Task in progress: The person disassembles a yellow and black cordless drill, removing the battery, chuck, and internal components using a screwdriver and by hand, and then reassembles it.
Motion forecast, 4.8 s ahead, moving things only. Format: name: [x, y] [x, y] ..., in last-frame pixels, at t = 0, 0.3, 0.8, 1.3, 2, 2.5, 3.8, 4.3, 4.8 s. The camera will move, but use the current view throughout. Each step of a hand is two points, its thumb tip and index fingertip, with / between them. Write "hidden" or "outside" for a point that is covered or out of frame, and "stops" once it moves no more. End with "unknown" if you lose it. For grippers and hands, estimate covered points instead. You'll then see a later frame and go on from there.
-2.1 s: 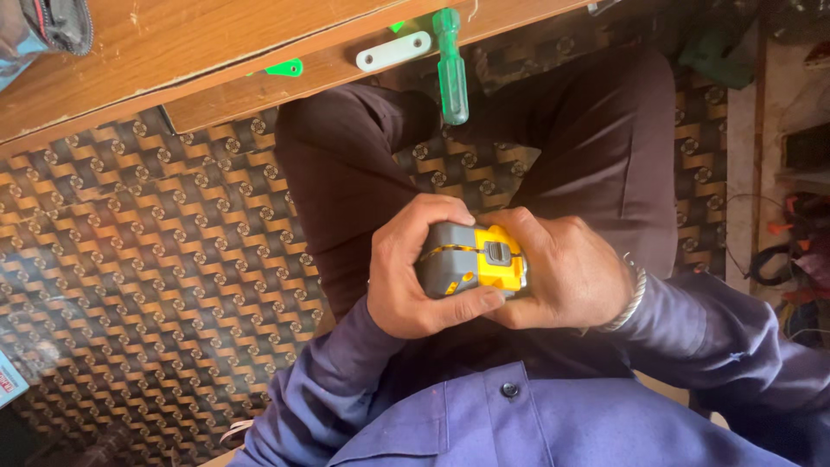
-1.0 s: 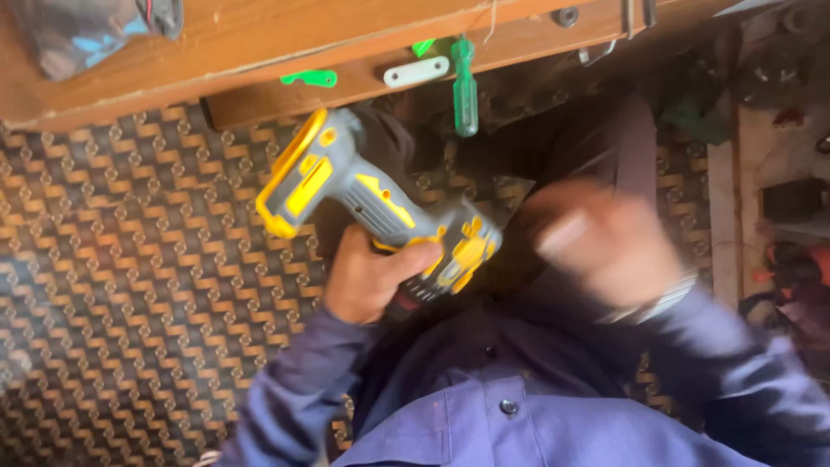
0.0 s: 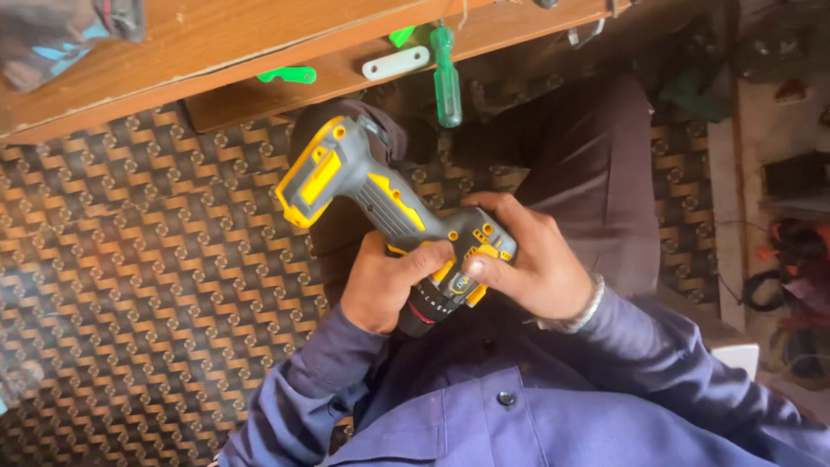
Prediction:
yellow and black cordless drill: [405, 221] [412, 196] [390, 153] [401, 130] [430, 214] [589, 98] outside outside outside
left hand: [441, 250]/[444, 242] [427, 212]/[446, 207] [418, 177]/[443, 166] [437, 177]/[448, 164] [414, 217]/[447, 190] [382, 174]/[447, 118] outside outside outside
right hand: [471, 263]/[473, 206] [476, 223]/[467, 187] [477, 146]/[448, 138] [497, 171]/[463, 136] [470, 292]/[493, 214] [611, 206]/[545, 120] outside outside outside

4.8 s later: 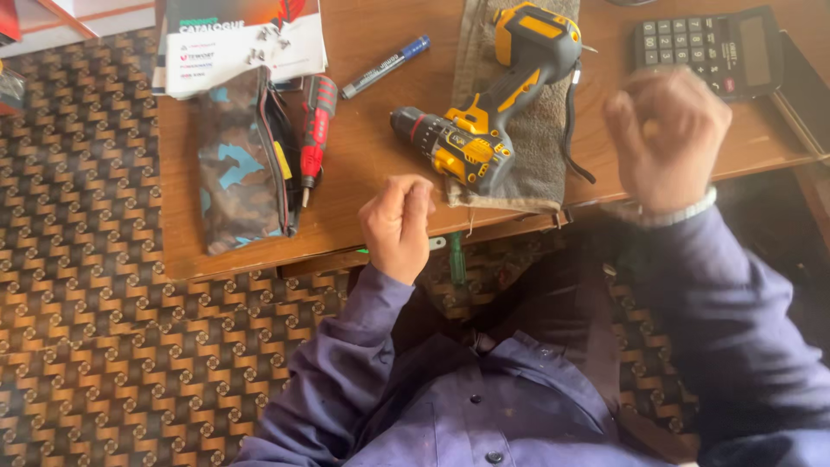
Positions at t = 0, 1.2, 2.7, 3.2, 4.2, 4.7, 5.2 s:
yellow and black cordless drill: [503, 104] [545, 129] stops
black and yellow screwdriver handle: [538, 31] [538, 31] [538, 31] [538, 31] [538, 31] [514, 65] [493, 95]
metal screwdriver shaft: [589, 49] [589, 49] [589, 49] [589, 49] [589, 49] [566, 85] [539, 129]
left hand: [418, 180]/[418, 184] [518, 220]/[517, 159] outside [509, 147]/[517, 144] [505, 146]/[506, 142] [496, 101]/[501, 89] [473, 77]/[478, 69]
right hand: [617, 94]/[631, 99] [550, 215]/[572, 155] [650, 157]/[622, 142] [633, 156]/[606, 146] [656, 33]/[653, 24] [696, 41]/[691, 31] [547, 142]/[544, 132]

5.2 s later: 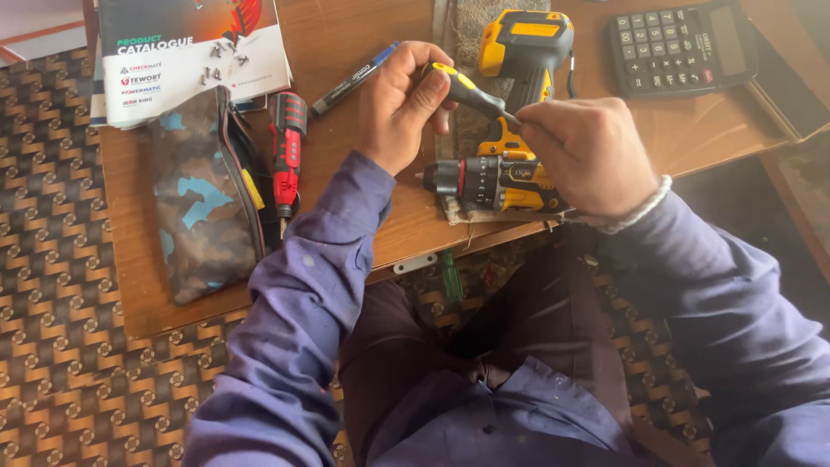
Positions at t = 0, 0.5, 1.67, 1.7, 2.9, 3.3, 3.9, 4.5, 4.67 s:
black and yellow screwdriver handle: [464, 90] [449, 61] [462, 95] [463, 95] [398, 132] [709, 90] [580, 163] [578, 88] [571, 84]
metal screwdriver shaft: [512, 118] [729, 83] [539, 53] [533, 59] [365, 186] [686, 153] [601, 141] [507, 126] [498, 122]
left hand: [443, 77]/[446, 70] [409, 58]/[412, 51] [432, 93]/[437, 86] [433, 95]/[438, 86] [373, 61]/[391, 62] [490, 134]/[469, 110] [502, 181]/[479, 127] [503, 182]/[469, 160] [505, 183]/[471, 161]
right hand: [522, 128]/[518, 119] [639, 112]/[639, 107] [513, 51]/[511, 49] [513, 49]/[511, 50] [373, 70]/[406, 34] [782, 37]/[747, 36] [549, 174]/[561, 148] [575, 103]/[617, 53] [561, 105]/[602, 53]

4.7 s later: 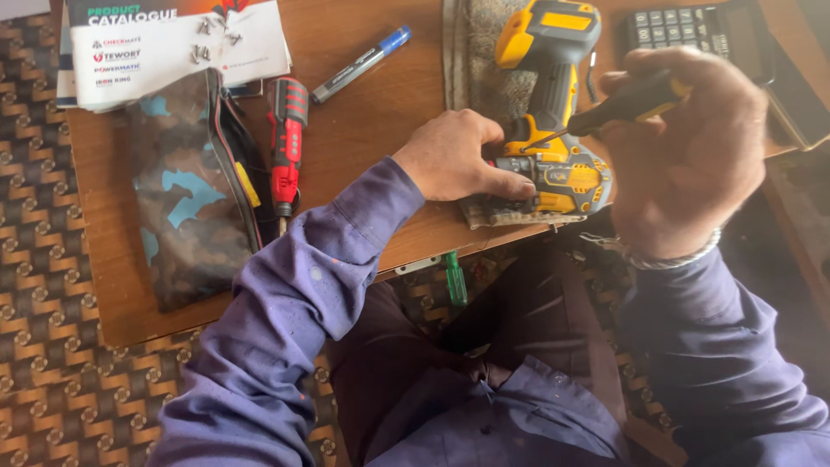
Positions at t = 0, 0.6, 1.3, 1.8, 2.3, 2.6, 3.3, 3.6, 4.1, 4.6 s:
yellow and black cordless drill: [550, 114] [550, 116] [546, 125] [554, 127] [565, 134] [582, 122] [605, 60] [595, 80] [580, 76] [569, 128]
black and yellow screwdriver handle: [626, 104] [625, 108] [601, 94] [598, 106] [628, 97] [622, 103] hidden hidden hidden [816, 116]
left hand: [530, 197]/[491, 167] [531, 198]/[496, 167] [532, 200]/[488, 173] [532, 203]/[491, 175] [535, 202]/[490, 166] [537, 198]/[506, 162] [508, 196]/[504, 173] [493, 197]/[505, 152] [490, 195]/[476, 182] [501, 188]/[487, 167]
right hand: [609, 123]/[670, 74] [617, 129]/[670, 78] [573, 103]/[609, 36] [572, 122]/[609, 67] [575, 95]/[618, 59] [577, 120]/[614, 63] [555, 110]/[579, 49] [518, 149]/[531, 84] [524, 155]/[539, 67] [750, 148]/[828, 93]

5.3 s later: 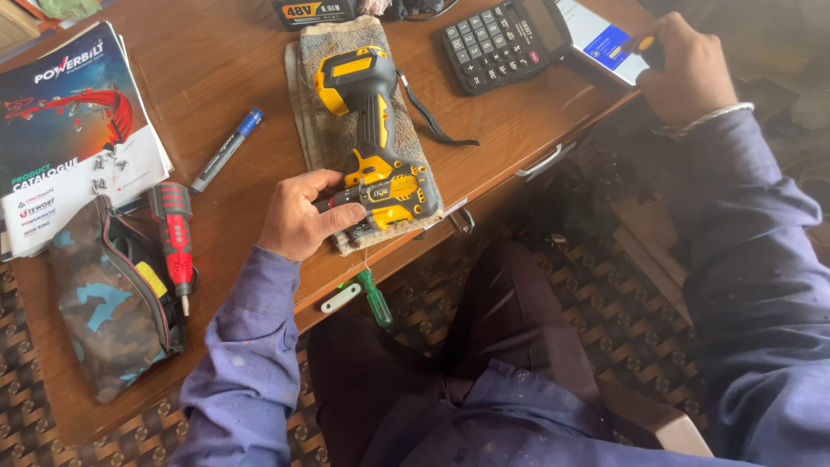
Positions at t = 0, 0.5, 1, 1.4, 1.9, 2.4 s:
yellow and black cordless drill: [372, 140] [373, 142] [374, 143] [373, 144] [375, 146] [355, 165]
black and yellow screwdriver handle: [647, 48] [689, 46] [694, 37] [661, 66] [660, 63] hidden
smartphone: [604, 43] [604, 43] [619, 43] [613, 48] [608, 55] [537, 69]
left hand: [362, 211]/[354, 187] [358, 217]/[351, 191] [360, 220]/[353, 195] [361, 220]/[353, 195] [360, 220]/[351, 197] [343, 230]/[337, 211]
right hand: [653, 67]/[651, 53] [677, 61]/[682, 46] [688, 63]/[689, 39] [617, 100]/[671, 66] [619, 99]/[648, 68] unknown

